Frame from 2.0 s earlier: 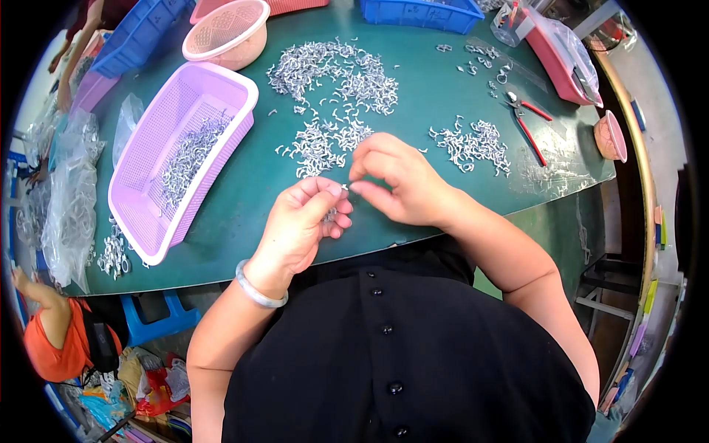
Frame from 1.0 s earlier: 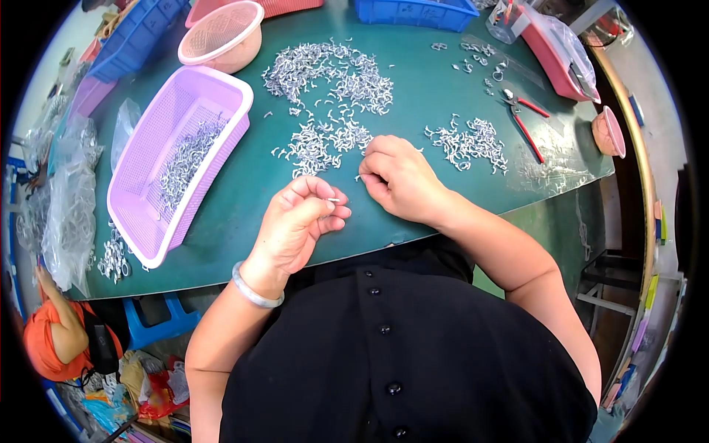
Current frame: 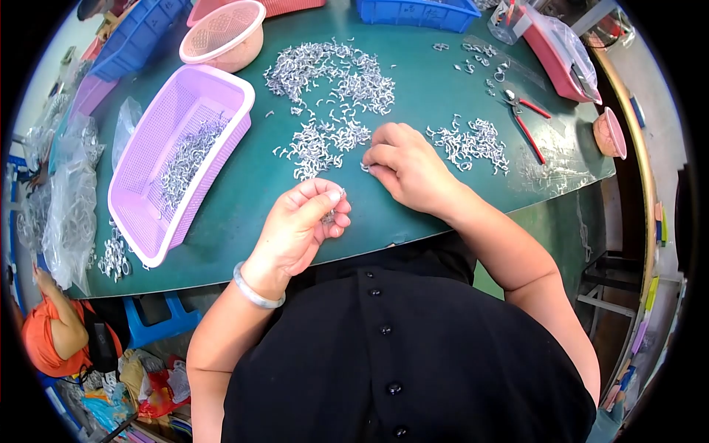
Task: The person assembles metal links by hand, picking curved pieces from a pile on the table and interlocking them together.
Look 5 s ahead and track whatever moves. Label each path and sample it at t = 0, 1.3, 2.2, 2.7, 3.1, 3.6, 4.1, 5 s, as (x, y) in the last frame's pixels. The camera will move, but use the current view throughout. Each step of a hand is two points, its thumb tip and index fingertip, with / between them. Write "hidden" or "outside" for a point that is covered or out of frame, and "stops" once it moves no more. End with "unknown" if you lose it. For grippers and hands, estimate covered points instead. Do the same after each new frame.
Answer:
left hand: (335, 191)/(338, 195) (340, 181)/(350, 191) (331, 183)/(341, 189) (337, 182)/(350, 188) (344, 184)/(350, 192) (340, 189)/(342, 195) (333, 194)/(334, 190) (347, 187)/(359, 192)
right hand: (378, 169)/(371, 164) (362, 198)/(359, 189) (383, 167)/(375, 161) (375, 171)/(374, 169) (364, 182)/(365, 184) (385, 169)/(377, 165) (375, 174)/(374, 170) (365, 175)/(367, 181)

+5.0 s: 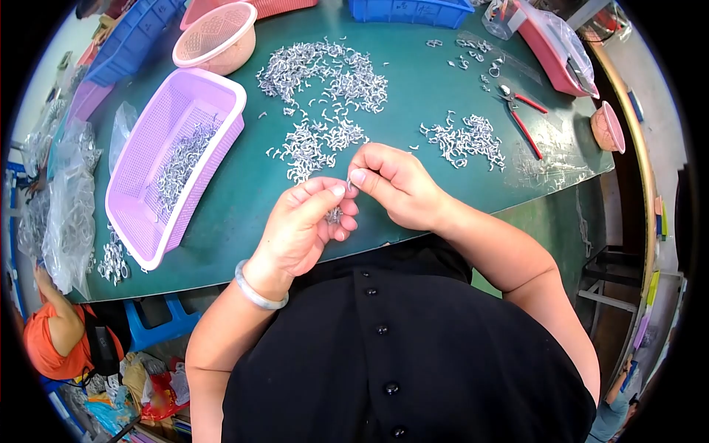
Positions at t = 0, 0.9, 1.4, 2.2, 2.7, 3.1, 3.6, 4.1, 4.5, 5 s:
handful of curved metal links: (333, 215) (336, 220) (326, 217) (331, 215) (328, 213) (288, 208) (212, 195) (147, 183) hidden hidden
clump of curved metal pieces: (366, 92) (366, 92) (366, 92) (366, 92) (366, 92) (366, 92) (352, 82) (334, 161) (323, 160) (345, 160)
left hand: (338, 186)/(350, 192) (344, 187)/(352, 196) (332, 192)/(332, 198) (341, 190)/(345, 186) (336, 182)/(337, 187) (323, 207)/(319, 199) (316, 213)/(306, 220) (160, 176)/(155, 178) (147, 186)/(151, 169) (251, 204)/(253, 186)
right hand: (355, 175)/(358, 180) (358, 178)/(354, 184) (370, 175)/(367, 172) (361, 172)/(353, 175) (365, 144)/(357, 146) (388, 144)/(381, 142) (343, 98)/(342, 75) (347, 180)/(325, 160) (340, 168)/(327, 158) (346, 152)/(329, 147)

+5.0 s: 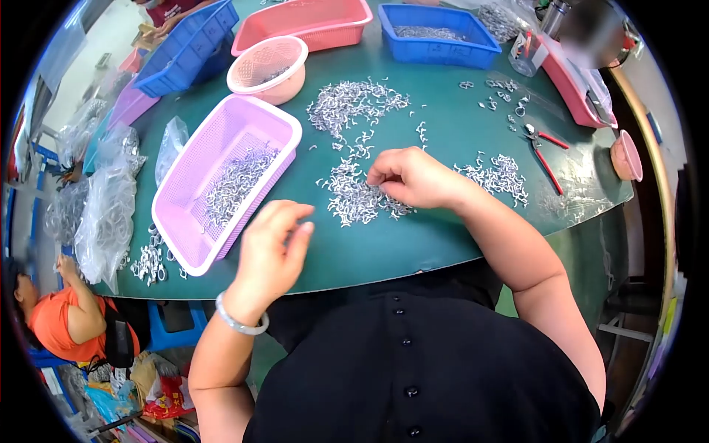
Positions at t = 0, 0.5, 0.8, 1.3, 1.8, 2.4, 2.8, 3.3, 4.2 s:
small tangle of curved metal pieces: (377, 185) (376, 176) (376, 172) stops
small bunch of curved metal links: hidden hidden hidden hidden (358, 166) (346, 169) (344, 182) (348, 180) (357, 175)
left hand: (306, 227)/(309, 212) (367, 181)/(367, 172) (369, 179)/(367, 173) (360, 171)/(364, 171) (356, 169)/(356, 170) (338, 165)/(337, 174) (342, 168)/(338, 181) (369, 175)/(368, 175) (360, 180)/(353, 175)
right hand: (389, 187)/(374, 183) (383, 175)/(375, 169) (383, 175)/(376, 166) (381, 174)/(373, 163) (382, 163)/(376, 156) stops

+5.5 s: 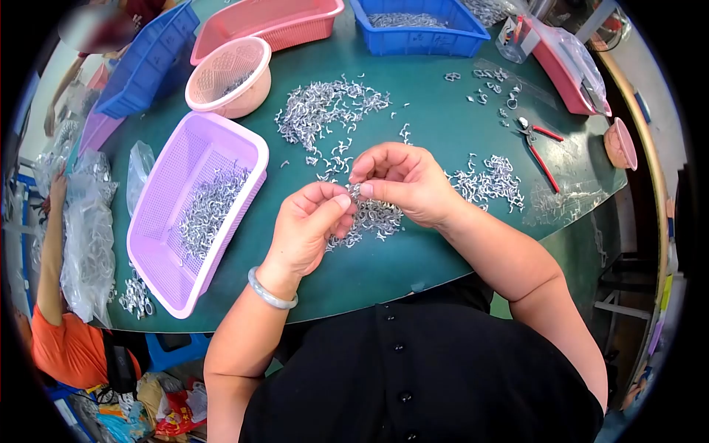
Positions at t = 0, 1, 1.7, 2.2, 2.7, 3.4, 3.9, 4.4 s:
left hand: (343, 197)/(347, 196) (343, 198)/(344, 195) (346, 197)/(355, 204) (346, 196)/(352, 205) (341, 195)/(347, 201) (345, 196)/(347, 202) (339, 196)/(344, 199) (359, 222)/(363, 222)
right hand: (365, 189)/(359, 172) (367, 190)/(358, 173) (364, 189)/(357, 173) (364, 187)/(355, 174) (364, 192)/(358, 176) (365, 199)/(354, 186) (365, 204)/(356, 188) (368, 216)/(347, 214)

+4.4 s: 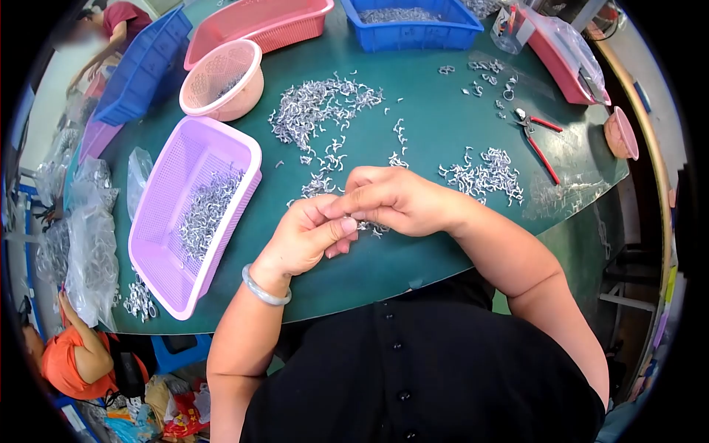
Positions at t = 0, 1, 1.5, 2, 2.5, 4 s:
left hand: (352, 220)/(357, 220) (335, 199)/(337, 203) (331, 197)/(337, 202) (331, 197)/(336, 203) (335, 199)/(343, 197) (334, 190)/(336, 198)
right hand: (361, 213)/(338, 213) (357, 190)/(344, 189) (355, 191)/(342, 191) (356, 190)/(343, 190) (353, 199)/(340, 191) (357, 196)/(339, 180)

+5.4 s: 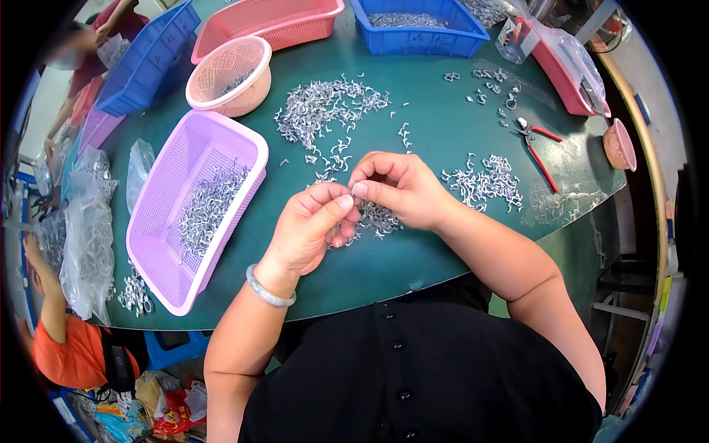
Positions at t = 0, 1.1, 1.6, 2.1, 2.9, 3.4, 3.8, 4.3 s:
left hand: (345, 196)/(353, 200) (339, 197)/(347, 203) (335, 204)/(334, 200) (336, 190)/(343, 197) (331, 195)/(332, 197) (337, 190)/(343, 200) (338, 194)/(343, 200) (335, 198)/(338, 206)
right hand: (359, 186)/(354, 189) (362, 192)/(357, 195) (358, 193)/(351, 192) (357, 198)/(347, 189) (362, 189)/(347, 175) (362, 195)/(348, 177) (366, 188)/(354, 173) (367, 211)/(368, 208)

